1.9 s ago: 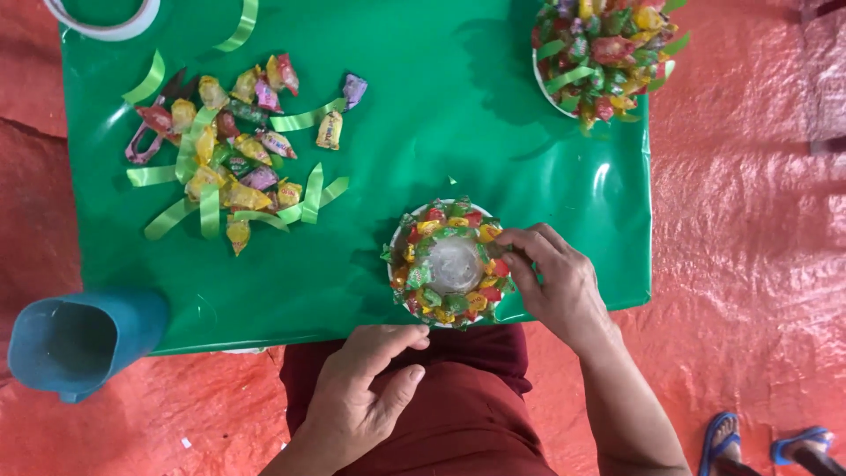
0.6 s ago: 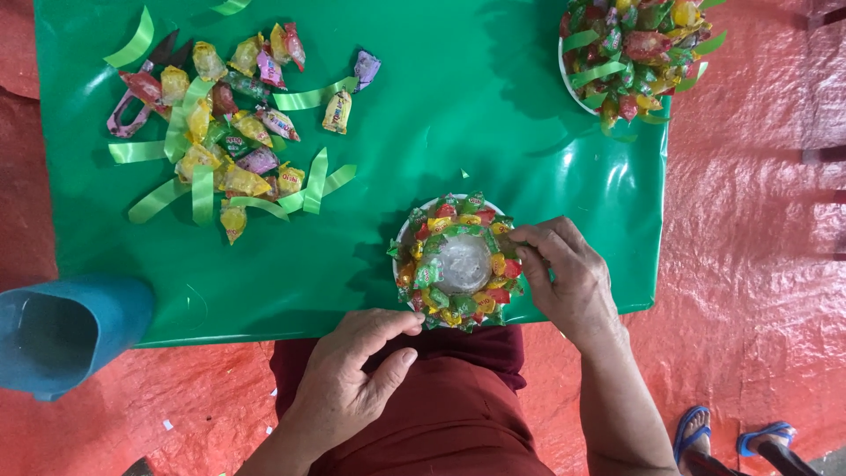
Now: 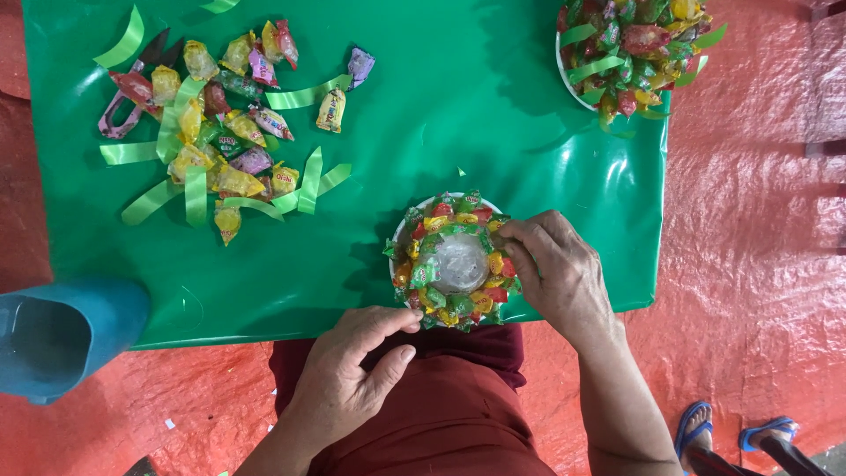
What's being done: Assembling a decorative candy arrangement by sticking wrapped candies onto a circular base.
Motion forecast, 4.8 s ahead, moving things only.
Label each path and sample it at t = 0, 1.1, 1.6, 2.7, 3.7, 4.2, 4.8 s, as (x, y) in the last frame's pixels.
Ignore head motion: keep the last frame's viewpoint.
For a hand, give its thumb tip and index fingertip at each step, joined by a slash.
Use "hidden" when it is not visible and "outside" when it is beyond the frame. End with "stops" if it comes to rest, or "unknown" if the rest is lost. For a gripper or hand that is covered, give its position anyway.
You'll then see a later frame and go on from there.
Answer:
left hand: (413, 357)/(414, 315) (466, 307)/(479, 290) (478, 226)/(487, 216) (481, 223)/(481, 214) (493, 234)/(504, 224) (487, 245)/(499, 226) (232, 115)/(237, 102)
right hand: (508, 248)/(504, 231) (524, 243)/(533, 232) (509, 242)/(517, 242) (495, 248)/(505, 241) (502, 279)/(498, 263) (510, 276)/(506, 262) (550, 268)/(548, 253)

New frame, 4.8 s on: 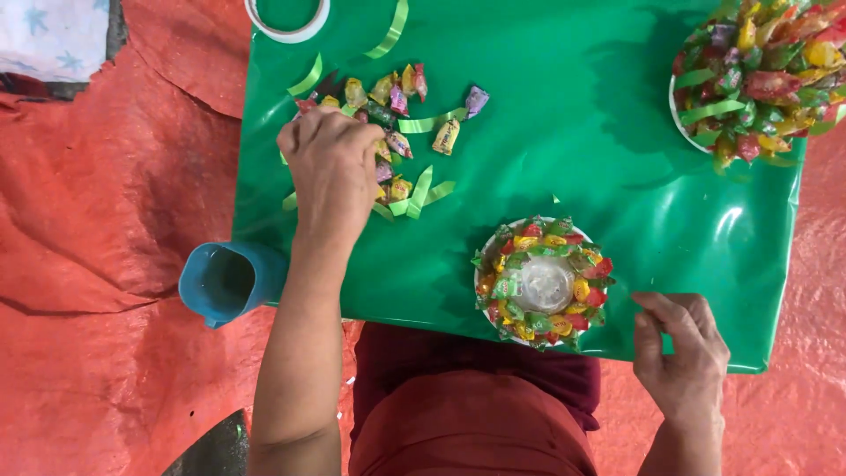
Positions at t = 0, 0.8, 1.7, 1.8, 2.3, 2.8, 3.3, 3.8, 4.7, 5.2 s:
small green wrapped candy: hidden hidden (443, 231) (448, 243) (405, 250) (541, 291) (680, 333) (619, 325) hidden hidden
yellow wrapped candy: (382, 151) (382, 151) (437, 211) (443, 222) (433, 143) (428, 123) stops
left hand: (375, 142)/(381, 133) (365, 164)/(359, 149) (419, 233)/(431, 223) (426, 246)/(437, 230) (393, 254)/(395, 234) (452, 382)/(473, 341) (584, 334)/(594, 331) (576, 291)/(571, 290) (575, 275)/(579, 283) (541, 258)/(552, 250)
right hand: (644, 315)/(642, 298) (651, 312)/(647, 300) (627, 320)/(615, 303) (557, 298)/(542, 254) (440, 174)/(406, 130) (464, 391)/(465, 360) (687, 355)/(694, 339) (626, 345)/(631, 326) (597, 301)/(596, 289) (600, 306)/(599, 277)

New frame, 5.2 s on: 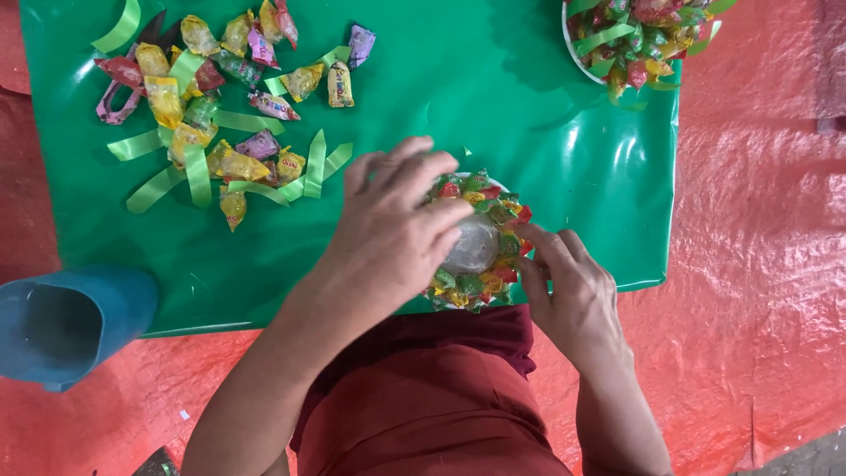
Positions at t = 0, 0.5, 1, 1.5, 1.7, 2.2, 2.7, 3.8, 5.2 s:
round base ringed with candies: (467, 242) (467, 248) (467, 248) (477, 249) (475, 251) (472, 252) (468, 253) (480, 252) (487, 259)
dark green wrapped candy: (238, 69) (238, 69) (238, 69) (238, 69) (238, 69) (238, 69) (238, 69) (238, 69) (304, 199)
left hand: (456, 222)/(466, 210) (418, 198)/(404, 162) (400, 284)/(392, 233) (477, 205)/(492, 197) (473, 202)/(485, 194) (473, 201)/(483, 195) (467, 200)/(476, 195) (476, 202)/(488, 178) (319, 212)/(307, 173)
right hand: (521, 256)/(517, 228) (535, 296)/(550, 254) (549, 250)/(545, 217) (510, 222)/(518, 220) (511, 217)/(517, 220) (507, 221)/(522, 218) (510, 220)/(515, 215) (567, 233)/(561, 223) (591, 246)/(591, 236)

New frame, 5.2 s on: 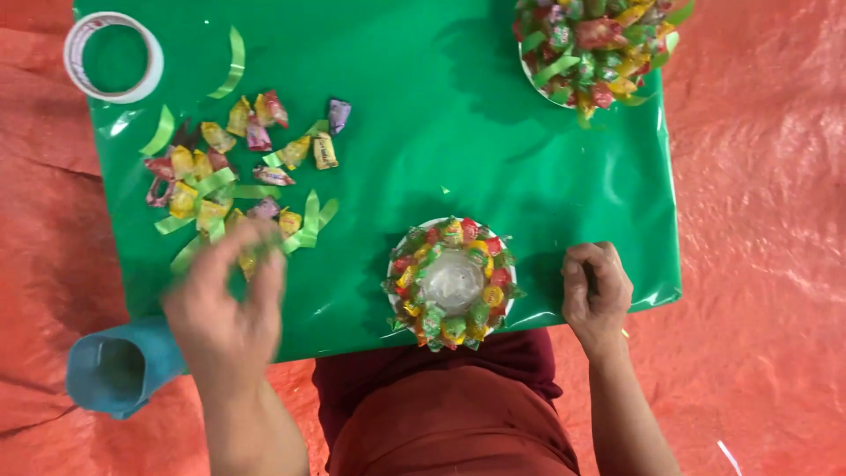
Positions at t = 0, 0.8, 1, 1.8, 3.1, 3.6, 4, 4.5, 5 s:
dark green wrapped candy: (264, 246) (521, 300) (507, 289) (503, 289) hidden (487, 280) (496, 289) (490, 282) (493, 283)
left hand: (276, 256)/(260, 226) (414, 326)/(410, 313) (391, 305)/(386, 290) (382, 292)/(389, 277) (385, 288)/(374, 254) (474, 298)/(474, 287) (473, 285)/(469, 287) stops
right hand: (575, 262)/(571, 253) (538, 310)/(532, 295) (525, 299)/(515, 285) (512, 296)/(511, 295) (574, 299)/(560, 278) (473, 291)/(478, 280) (510, 285)/(503, 281) (503, 275)/(501, 275) (511, 281)/(505, 281)

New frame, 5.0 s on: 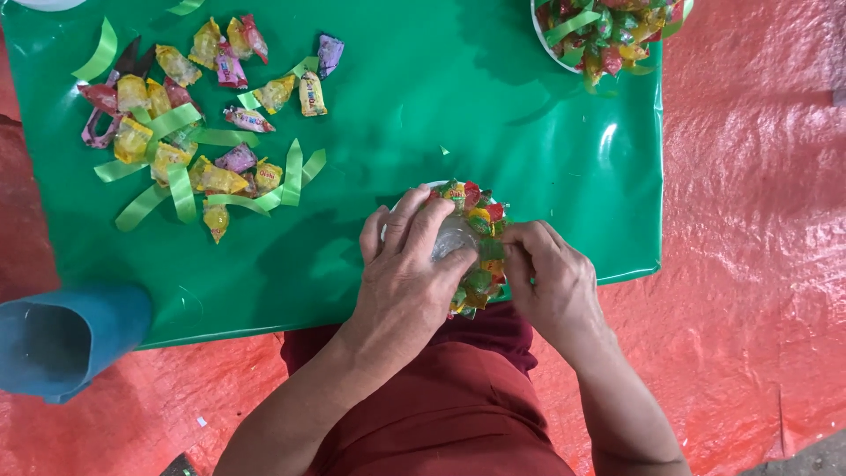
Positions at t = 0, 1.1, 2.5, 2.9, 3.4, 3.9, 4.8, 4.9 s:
round base ringed with candies: (449, 247) (448, 246) (464, 247) (464, 247) (464, 247) (464, 247) (455, 230) (453, 228)
left hand: (468, 252)/(468, 252) (460, 254)/(467, 253) (378, 254)/(359, 206) (377, 281)/(369, 230) (371, 280)/(363, 246) (367, 262)/(363, 233) (423, 196)/(413, 202) (424, 195)/(413, 201)
right hand: (511, 245)/(506, 246) (502, 246)/(495, 252) (527, 296)/(543, 252) (541, 264)/(551, 209) (510, 219)/(511, 149) (537, 161)/(538, 115) (520, 178)/(522, 135) (520, 176)/(521, 135)

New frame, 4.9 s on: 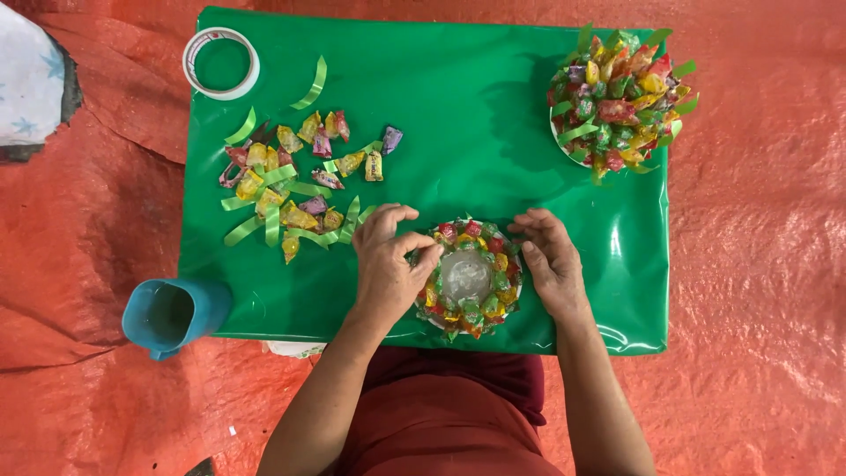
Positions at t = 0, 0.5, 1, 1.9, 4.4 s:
left hand: (442, 244)/(434, 248) (448, 247)/(444, 242) (308, 291)/(305, 263) (290, 183)/(283, 157) (366, 435)/(367, 434)
right hand: (528, 241)/(529, 208) (539, 240)/(541, 209) (542, 245)/(547, 217) (544, 244)/(543, 216) unknown

